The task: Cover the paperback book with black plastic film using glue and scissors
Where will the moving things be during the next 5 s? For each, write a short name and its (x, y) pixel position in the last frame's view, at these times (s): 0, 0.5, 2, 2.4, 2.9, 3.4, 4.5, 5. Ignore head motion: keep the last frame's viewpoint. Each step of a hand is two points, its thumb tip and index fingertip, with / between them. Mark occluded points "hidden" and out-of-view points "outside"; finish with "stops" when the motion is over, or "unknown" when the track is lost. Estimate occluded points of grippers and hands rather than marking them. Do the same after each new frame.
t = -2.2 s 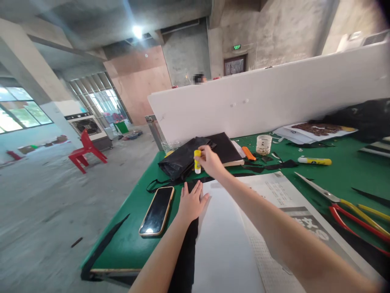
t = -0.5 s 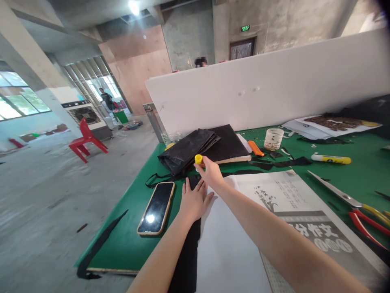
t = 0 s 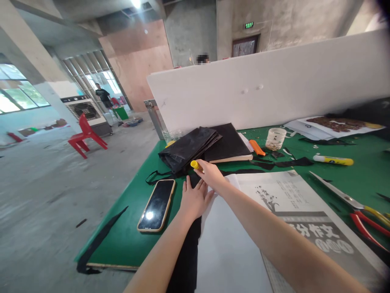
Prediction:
short yellow and white glue stick: (196, 166) (207, 158) (201, 166) (201, 169) (210, 162) (208, 164) (199, 162) (189, 169)
left hand: (213, 191)/(209, 180) (211, 191)/(204, 178) (214, 202)/(208, 185) stops
right hand: (196, 169)/(197, 165) (205, 158)/(208, 159) (198, 158)/(198, 166) (197, 162)/(199, 170) (208, 157)/(207, 164) (204, 159)/(205, 165) (197, 154)/(199, 162) (187, 164)/(190, 172)

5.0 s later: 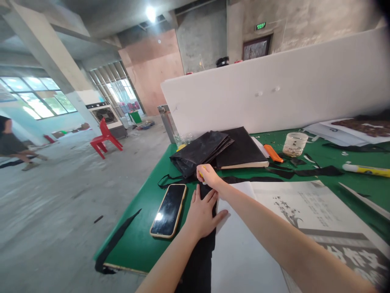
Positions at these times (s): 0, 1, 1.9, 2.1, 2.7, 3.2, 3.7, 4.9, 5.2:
short yellow and white glue stick: (202, 175) (196, 175) (202, 171) (210, 167) (215, 165) (213, 167) (209, 169) (207, 170) (213, 168)
right hand: (199, 170)/(202, 178) (192, 174)/(196, 181) (200, 169)/(204, 176) (210, 160)/(211, 169) (212, 161)/(214, 169) (206, 159)/(208, 168) (206, 168)/(210, 175) (204, 169)/(208, 175) (211, 161)/(211, 170)

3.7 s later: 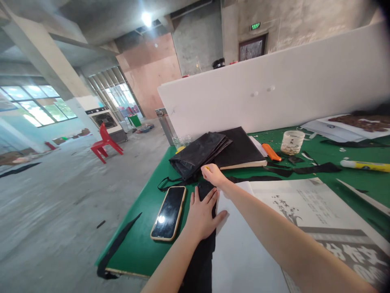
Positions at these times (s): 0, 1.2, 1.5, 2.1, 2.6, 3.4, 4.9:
short yellow and white glue stick: (207, 171) (205, 171) (210, 169) (204, 174) (203, 175) (209, 168) (223, 134)
right hand: (204, 170)/(208, 177) (202, 170)/(206, 177) (209, 163)/(208, 171) (202, 167)/(204, 176) (202, 167)/(201, 176) (206, 164)/(208, 172) (227, 116)/(226, 131)

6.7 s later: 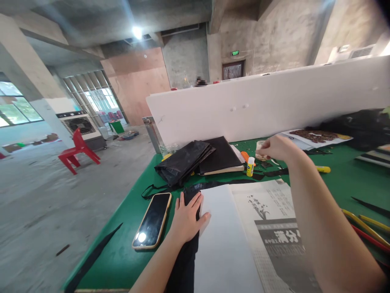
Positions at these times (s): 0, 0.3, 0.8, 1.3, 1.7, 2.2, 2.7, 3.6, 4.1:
black plastic film: (186, 260) (186, 260) (186, 261) (186, 262) (186, 262) (186, 263) (184, 264) (184, 249) (184, 248)
right hand: (253, 149)/(259, 151) (209, 168)/(208, 167) (200, 188)/(202, 179) (206, 190)/(208, 182) (208, 192)/(204, 192) (204, 197)/(198, 193) (202, 198)/(195, 198) unknown

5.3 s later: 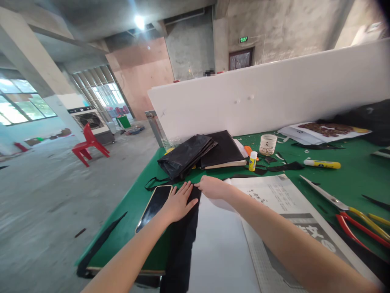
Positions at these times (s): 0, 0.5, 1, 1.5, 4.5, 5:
scissors with red and yellow handles: (344, 207) (344, 207) (344, 207) (344, 207) (357, 217) (352, 272)

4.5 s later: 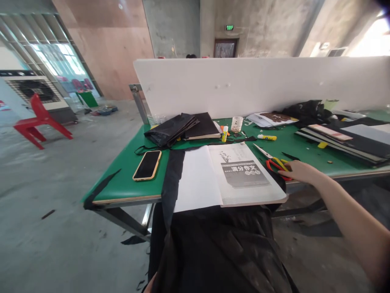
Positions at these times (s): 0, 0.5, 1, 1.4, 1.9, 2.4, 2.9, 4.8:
black plastic film: hidden hidden (169, 189) (168, 191) (165, 192) (163, 193) (162, 203) (165, 190)
scissors with red and yellow handles: (274, 160) (261, 180) (238, 213) (206, 192) (195, 188) (163, 213) (158, 214) hidden

